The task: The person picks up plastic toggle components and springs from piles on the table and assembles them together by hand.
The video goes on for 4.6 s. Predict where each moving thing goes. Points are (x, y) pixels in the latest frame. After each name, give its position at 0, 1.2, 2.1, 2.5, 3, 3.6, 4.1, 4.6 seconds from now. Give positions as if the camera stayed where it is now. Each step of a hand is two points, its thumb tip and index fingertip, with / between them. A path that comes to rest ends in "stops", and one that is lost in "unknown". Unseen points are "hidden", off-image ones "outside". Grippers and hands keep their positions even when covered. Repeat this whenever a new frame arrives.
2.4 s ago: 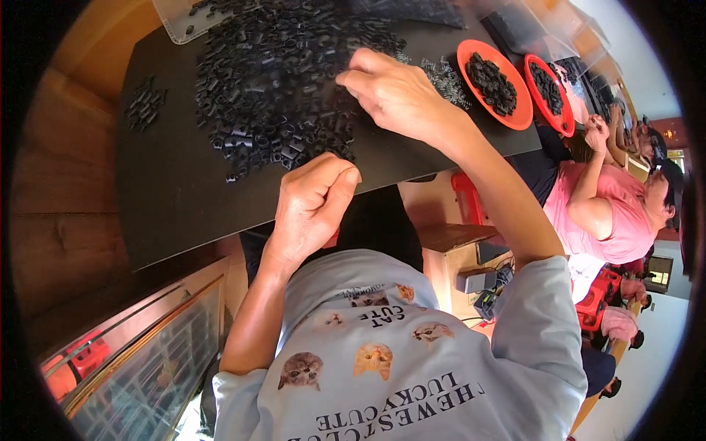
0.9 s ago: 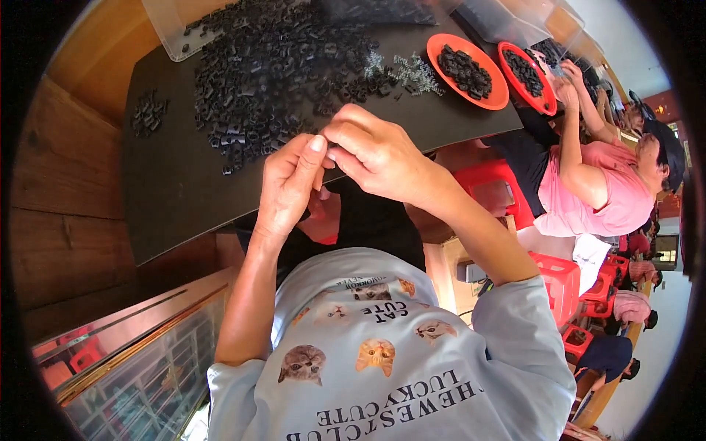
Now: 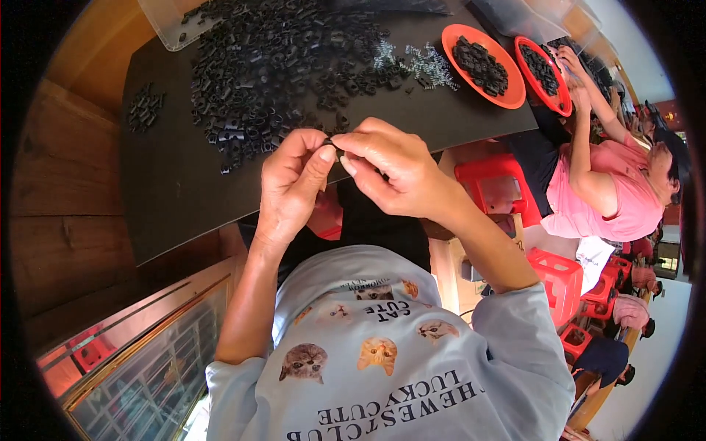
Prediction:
left hand: (330, 146)/(331, 150) (341, 158)/(328, 169) (322, 155)/(331, 153) (316, 152)/(325, 154) (328, 151)/(333, 155) (328, 150)/(326, 162) (323, 147)/(326, 159) (320, 147)/(332, 156)
right hand: (350, 164)/(339, 141) (342, 67)/(337, 64) (330, 151)/(326, 146) (342, 165)/(330, 142) (360, 122)/(358, 111) (358, 97)/(359, 88) (351, 114)/(346, 104) (350, 125)/(346, 121)

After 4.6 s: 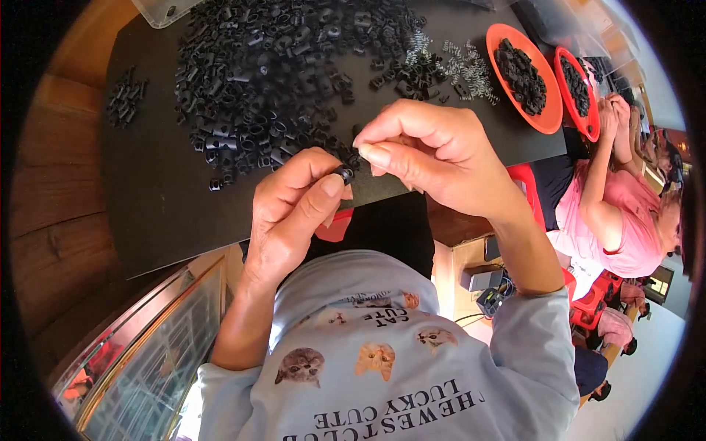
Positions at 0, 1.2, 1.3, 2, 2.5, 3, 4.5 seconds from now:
left hand: (332, 175)/(345, 183) (329, 167)/(343, 182) (331, 167)/(343, 184) (325, 163)/(344, 169) (331, 164)/(344, 176) (331, 160)/(344, 173) (340, 165)/(349, 169)
right hand: (373, 154)/(368, 147) (375, 152)/(364, 154) (367, 156)/(359, 159) (371, 147)/(359, 150) (372, 153)/(359, 153) (377, 145)/(360, 137) (359, 156)/(344, 151)

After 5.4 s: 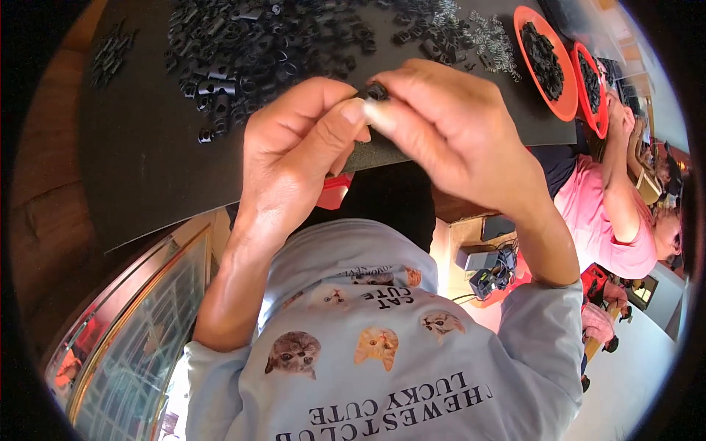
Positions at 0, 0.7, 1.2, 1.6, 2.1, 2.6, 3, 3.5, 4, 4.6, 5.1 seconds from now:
black plastic toggle housing: (367, 96) (382, 120) (374, 126) (531, 62) hidden hidden hidden hidden hidden hidden hidden
left hand: (358, 102)/(364, 117) (346, 102)/(366, 125) (349, 106)/(364, 135) (352, 118)/(362, 146) (359, 126)/(362, 151) (373, 134)/(362, 148) (376, 136)/(364, 144) (370, 136)/(359, 151) (369, 131)/(362, 152) (366, 132)/(364, 152) (346, 118)/(357, 141)
right hand: (371, 134)/(371, 90) (372, 143)/(412, 123) (363, 152)/(389, 115) (513, 71)/(533, 60) (505, 60)/(503, 49) (391, 33)/(391, 24) (395, 56)/(387, 38) (390, 63)/(399, 54) (401, 54)/(402, 44) (375, 68)/(379, 56) (408, 73)/(406, 61)

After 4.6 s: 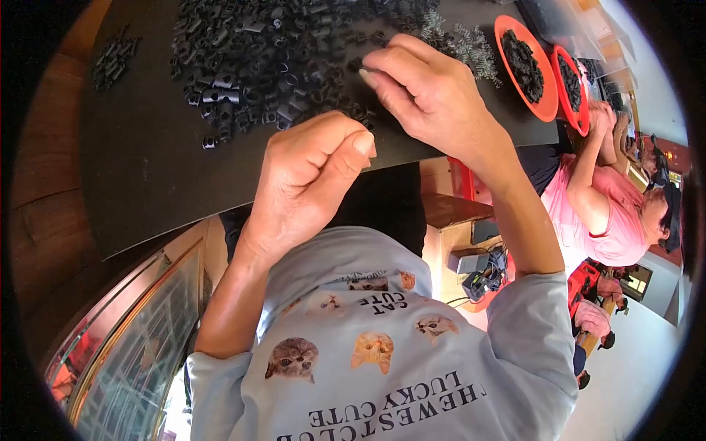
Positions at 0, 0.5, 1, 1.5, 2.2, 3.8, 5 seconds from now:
left hand: (366, 136)/(362, 156) (348, 124)/(357, 145) (360, 133)/(356, 152) (385, 165)/(367, 176) (387, 162)/(362, 176) stops
right hand: (371, 79)/(375, 67) (401, 83)/(399, 72) (381, 66)/(379, 51) (339, 64)/(333, 44) (367, 72)/(344, 59) (421, 28)/(398, 5) (431, 39)/(415, 14)

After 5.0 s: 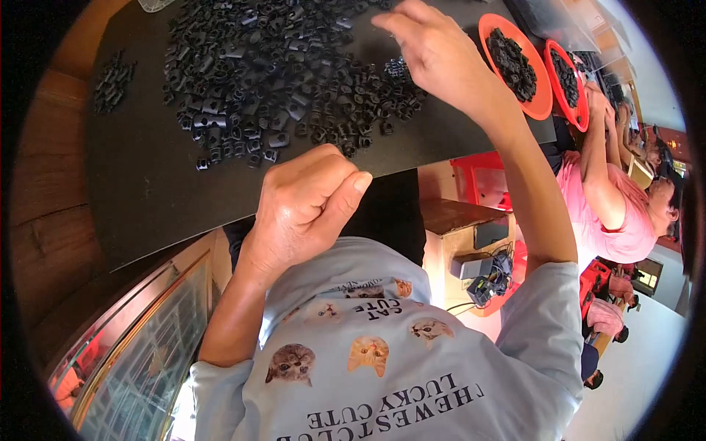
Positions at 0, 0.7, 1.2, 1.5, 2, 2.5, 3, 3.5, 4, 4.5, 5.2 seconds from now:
small cluster of metal springs: (395, 68) (391, 68) (388, 68) (376, 50) stops
left hand: (365, 173)/(342, 191) (366, 173)/(346, 189) (366, 174)/(342, 190) (365, 173)/(343, 187) (366, 174)/(346, 190) (363, 172)/(346, 188) (363, 173)/(344, 187) (311, 135)/(338, 138) (311, 142)/(327, 167) (342, 157)/(341, 158) (350, 157)/(347, 148)
right hand: (411, 46)/(393, 23) (407, 74)/(385, 58) (427, 97)/(404, 77) (430, 74)/(405, 53) (432, 97)/(406, 80) (424, 29)/(407, 12) (377, 14)/(379, 9) (339, 149)/(324, 130) (337, 173)/(325, 134) (404, 95)/(402, 74) (410, 66)/(411, 58)

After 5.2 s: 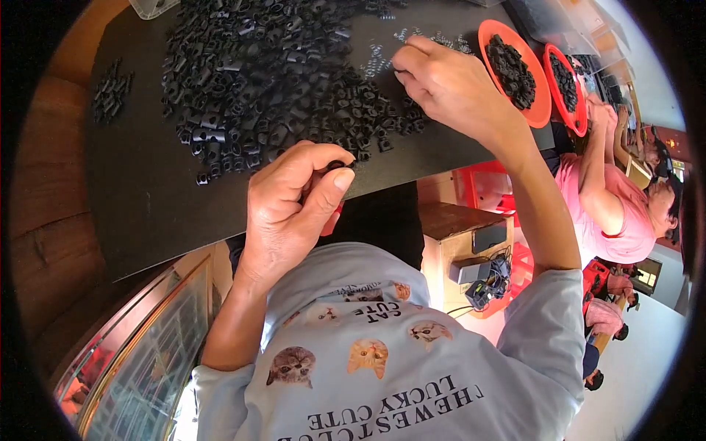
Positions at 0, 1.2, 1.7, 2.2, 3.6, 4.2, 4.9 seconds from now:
small metal spring: hidden hidden (375, 108) (340, 138) hidden hidden hidden
left hand: (349, 173)/(346, 165) (346, 171)/(345, 159) (346, 169)/(348, 154) (332, 169)/(327, 117) (335, 159)/(344, 166) (322, 168)/(334, 167) (324, 167)/(336, 175)
right hand: (408, 77)/(410, 68) (420, 93)/(419, 80) (394, 116)/(390, 106) (343, 128)/(360, 124) (331, 151)/(361, 145) (341, 173)/(344, 143) (402, 121)/(408, 109)

